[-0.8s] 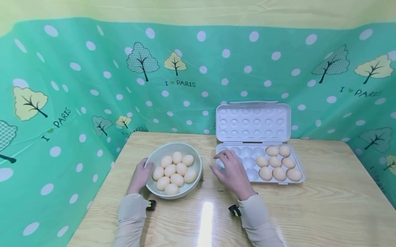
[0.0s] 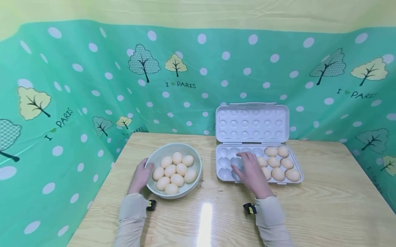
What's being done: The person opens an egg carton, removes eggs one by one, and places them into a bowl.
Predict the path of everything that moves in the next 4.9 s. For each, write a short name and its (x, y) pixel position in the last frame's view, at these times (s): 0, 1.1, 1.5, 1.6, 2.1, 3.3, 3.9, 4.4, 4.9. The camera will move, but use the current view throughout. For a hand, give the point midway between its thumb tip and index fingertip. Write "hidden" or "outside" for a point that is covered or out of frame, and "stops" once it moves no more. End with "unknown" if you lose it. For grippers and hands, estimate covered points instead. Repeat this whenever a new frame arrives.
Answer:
light brown egg: (262, 162) hidden hidden hidden hidden (260, 161) (261, 159) (260, 157) (247, 154)
right hand: (233, 161) (252, 160) (256, 161) (256, 161) (255, 161) (256, 161) (258, 157) (257, 155) (243, 153)

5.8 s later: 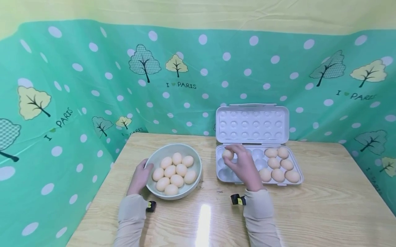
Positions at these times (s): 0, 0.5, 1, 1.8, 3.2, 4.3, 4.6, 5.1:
light brown egg: (228, 154) (217, 156) (208, 157) (193, 162) (181, 169) (181, 169) stops
right hand: (223, 154) (211, 155) (202, 156) (187, 163) (173, 171) (175, 172) (176, 170) (179, 171)

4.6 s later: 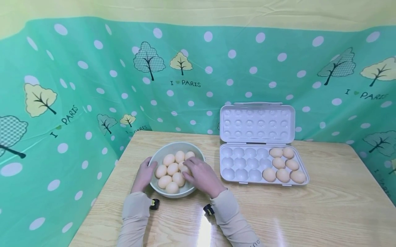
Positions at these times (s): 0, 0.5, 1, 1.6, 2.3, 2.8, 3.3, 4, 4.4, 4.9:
light brown egg: (185, 169) (187, 170) (195, 169) stops
right hand: (180, 169) (183, 169) (191, 168) (207, 168) (234, 167) (255, 172) (263, 179) (265, 175) stops

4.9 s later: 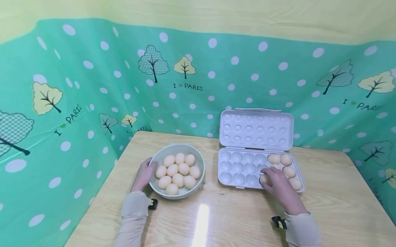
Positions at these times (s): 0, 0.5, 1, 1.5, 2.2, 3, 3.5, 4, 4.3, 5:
light brown egg: (265, 179) (265, 178) (267, 174) (259, 166) (230, 159) (209, 161) (200, 166) (194, 171) stops
right hand: (261, 178) (262, 177) (263, 173) (254, 167) (226, 159) (203, 161) (194, 166) (188, 172) stops

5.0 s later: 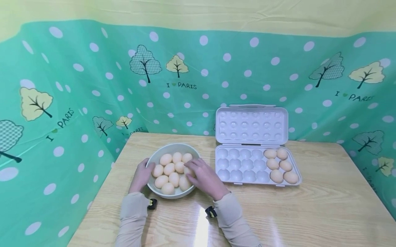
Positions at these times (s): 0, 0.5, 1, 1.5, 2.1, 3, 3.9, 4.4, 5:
right hand: (182, 171) (182, 170) (185, 171) (202, 169) (228, 167) (253, 161) (266, 161) stops

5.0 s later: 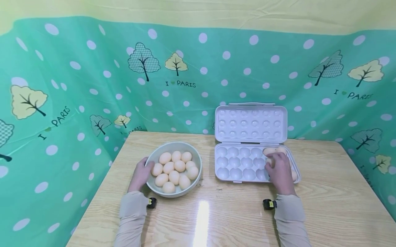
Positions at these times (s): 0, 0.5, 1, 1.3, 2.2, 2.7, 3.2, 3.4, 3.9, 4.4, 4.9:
light brown egg: (271, 162) (272, 160) (269, 155) (266, 153) (246, 152) (234, 152) (218, 153) (208, 155) (195, 158) (186, 163) (182, 167)
right hand: (267, 161) (268, 159) (264, 155) (262, 152) (241, 152) (229, 153) (212, 152) (203, 154) (189, 159) (180, 164) (176, 170)

